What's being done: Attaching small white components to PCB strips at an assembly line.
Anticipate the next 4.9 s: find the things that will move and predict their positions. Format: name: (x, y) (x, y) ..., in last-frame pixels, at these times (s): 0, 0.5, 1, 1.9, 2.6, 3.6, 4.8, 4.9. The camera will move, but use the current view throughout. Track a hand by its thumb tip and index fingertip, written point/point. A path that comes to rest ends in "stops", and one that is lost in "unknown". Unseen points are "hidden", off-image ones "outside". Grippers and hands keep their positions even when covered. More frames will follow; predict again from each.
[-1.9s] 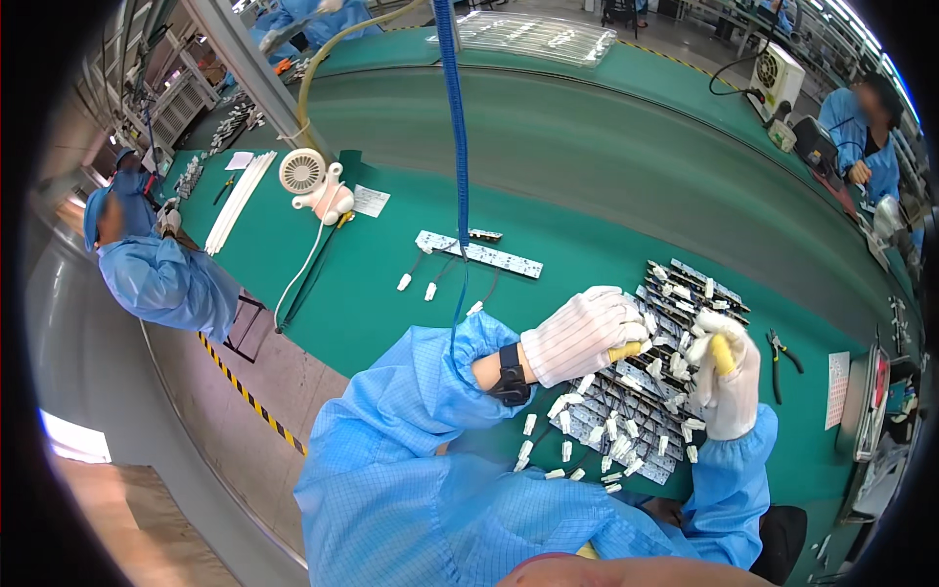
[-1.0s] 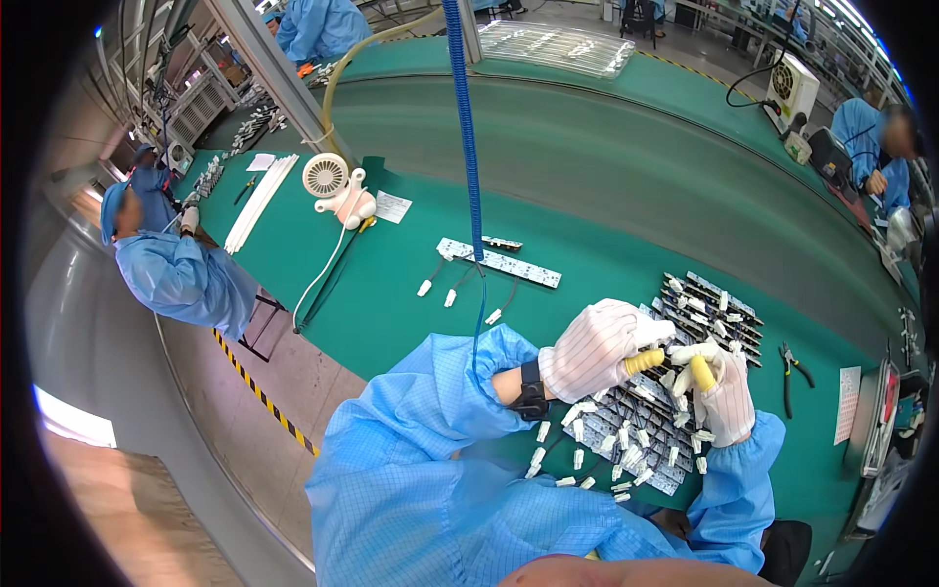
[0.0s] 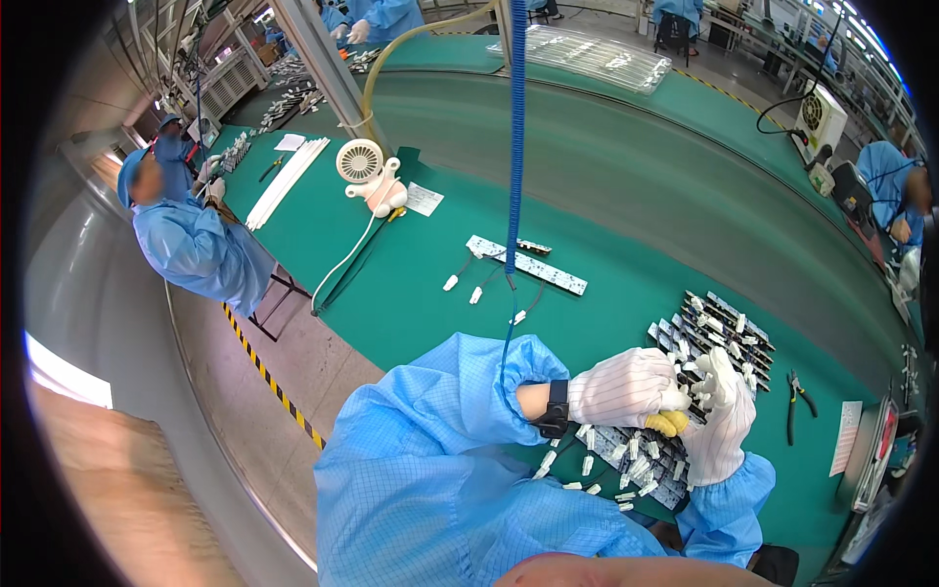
left hand: (658, 424)/(681, 402) (662, 444)/(679, 415) (662, 447)/(678, 421) (645, 465)/(690, 412) (656, 436)/(673, 423) (655, 455)/(675, 424) (653, 437)/(675, 420) (653, 438)/(675, 421)
right hand: (663, 401)/(710, 354) (668, 406)/(692, 367) (644, 426)/(666, 382) (696, 444)/(721, 394) (656, 422)/(665, 389) stops

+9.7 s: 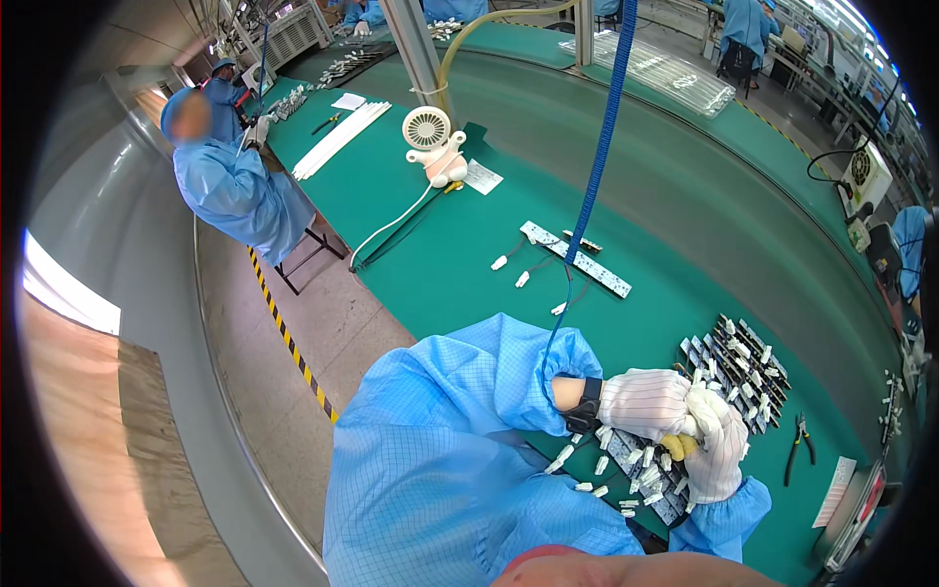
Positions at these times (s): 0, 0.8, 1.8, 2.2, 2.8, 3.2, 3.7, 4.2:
PCB strip with white connectors: (764, 346) (764, 346) (764, 346) (764, 346) (754, 334) (755, 366) (734, 367) (725, 327)
left hand: (674, 443)/(694, 432) (671, 445)/(687, 431) (567, 257)/(583, 239) (686, 391)/(713, 360) (684, 393)/(699, 349) (726, 318)/(732, 342) (710, 339)/(712, 334) (707, 305)/(723, 297)
right hand: (678, 426)/(691, 400) (677, 426)/(695, 399) (763, 410)/(779, 395) (778, 367)/(781, 349) (768, 345)/(765, 334) (761, 394)/(769, 368) (769, 426)/(801, 399) (795, 352)/(827, 323)

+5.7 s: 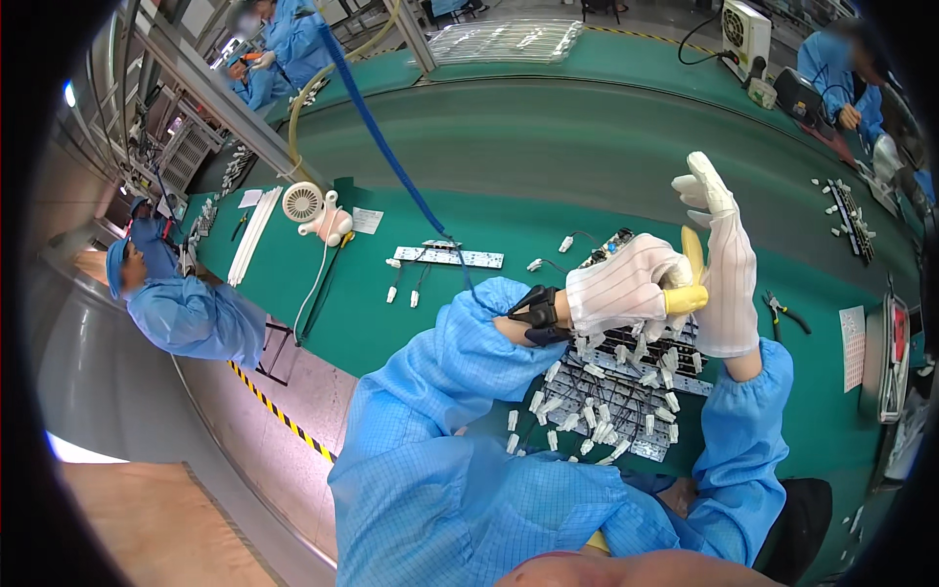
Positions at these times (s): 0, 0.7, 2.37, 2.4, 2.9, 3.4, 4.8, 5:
PCB strip with white connectors: (602, 252) (602, 252) hidden hidden (602, 257) (582, 209) (571, 270) (582, 266)
bunch of wired PCB strips: (848, 220) (848, 220) (848, 220) (848, 220) (848, 220) (848, 220) (812, 191) (801, 189)
left hand: (695, 304)/(676, 311) (674, 358)/(685, 336) (650, 201)/(664, 152) (649, 201)/(665, 152) (612, 249)/(608, 229) (583, 217)/(584, 191) (550, 265)/(571, 262) (559, 259)/(579, 258)
right hand: (684, 230)/(696, 158) (805, 203)/(690, 134) (646, 252)/(656, 246) (648, 247)/(658, 243) (664, 249)/(667, 243) (673, 262)/(669, 248) (812, 216)/(819, 199) (811, 215)/(805, 199)

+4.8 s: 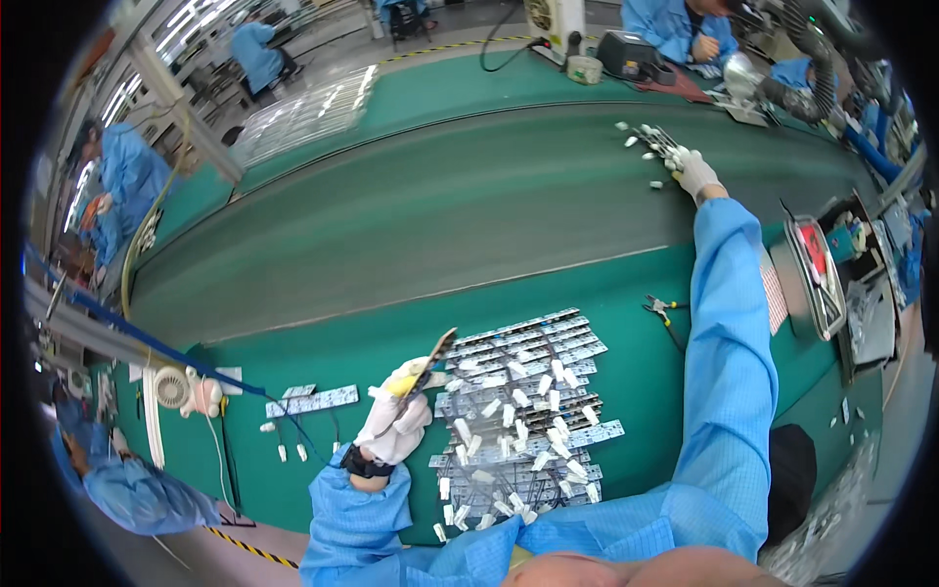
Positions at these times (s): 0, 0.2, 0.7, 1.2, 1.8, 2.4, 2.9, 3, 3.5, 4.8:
PCB strip with white connectors: (427, 367) (435, 361) (359, 331) (404, 351) (475, 424) (481, 409) (482, 421) (480, 422) stops
bunch of wired PCB strips: (665, 150) (652, 155) (488, 296) (500, 290) stops
left hand: (404, 374)/(424, 360) (410, 366)/(429, 355) (354, 361)/(370, 335) (382, 385)/(391, 348) (426, 441)/(416, 363) (443, 454)/(427, 399) (441, 460)/(425, 404) (440, 462)/(425, 405) (437, 448)/(422, 405) (415, 427)/(405, 396)
right hand: (672, 173)/(675, 152) (671, 173)/(660, 160) (539, 303)/(506, 286) (603, 364)/(610, 293) (515, 404)/(507, 368) (533, 409)/(522, 371) (550, 416)/(534, 372) (549, 416)/(537, 369) (558, 418)/(543, 368) (538, 426)/(530, 379)

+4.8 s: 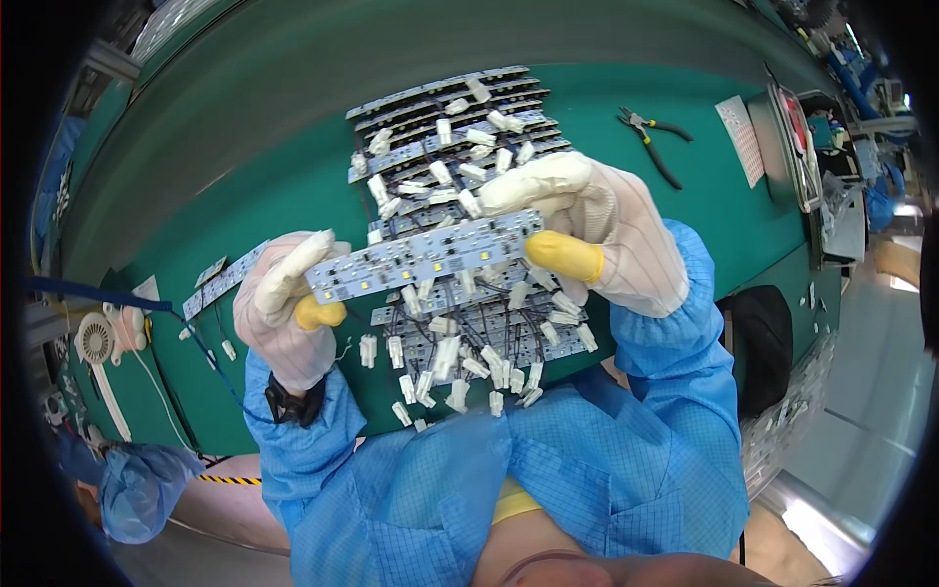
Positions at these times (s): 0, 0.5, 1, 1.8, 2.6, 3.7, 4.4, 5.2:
PCB strip with white connectors: (425, 257) (421, 244) (416, 246) (424, 250) (413, 245) (418, 254) (411, 247) (411, 244)
left hand: (343, 281)/(323, 237) (321, 255)/(322, 221) (333, 295)/(308, 237) (358, 306)/(331, 246) (325, 261)/(314, 222) (344, 285)/(324, 244) (320, 263)/(311, 224) (330, 274)/(316, 228)
right hand: (528, 246)/(504, 178) (529, 281)/(479, 197) (515, 242)/(485, 180) (530, 225)/(499, 180) (509, 244)/(484, 191) (533, 244)/(495, 180) (524, 245)/(482, 185) (521, 228)/(490, 177)

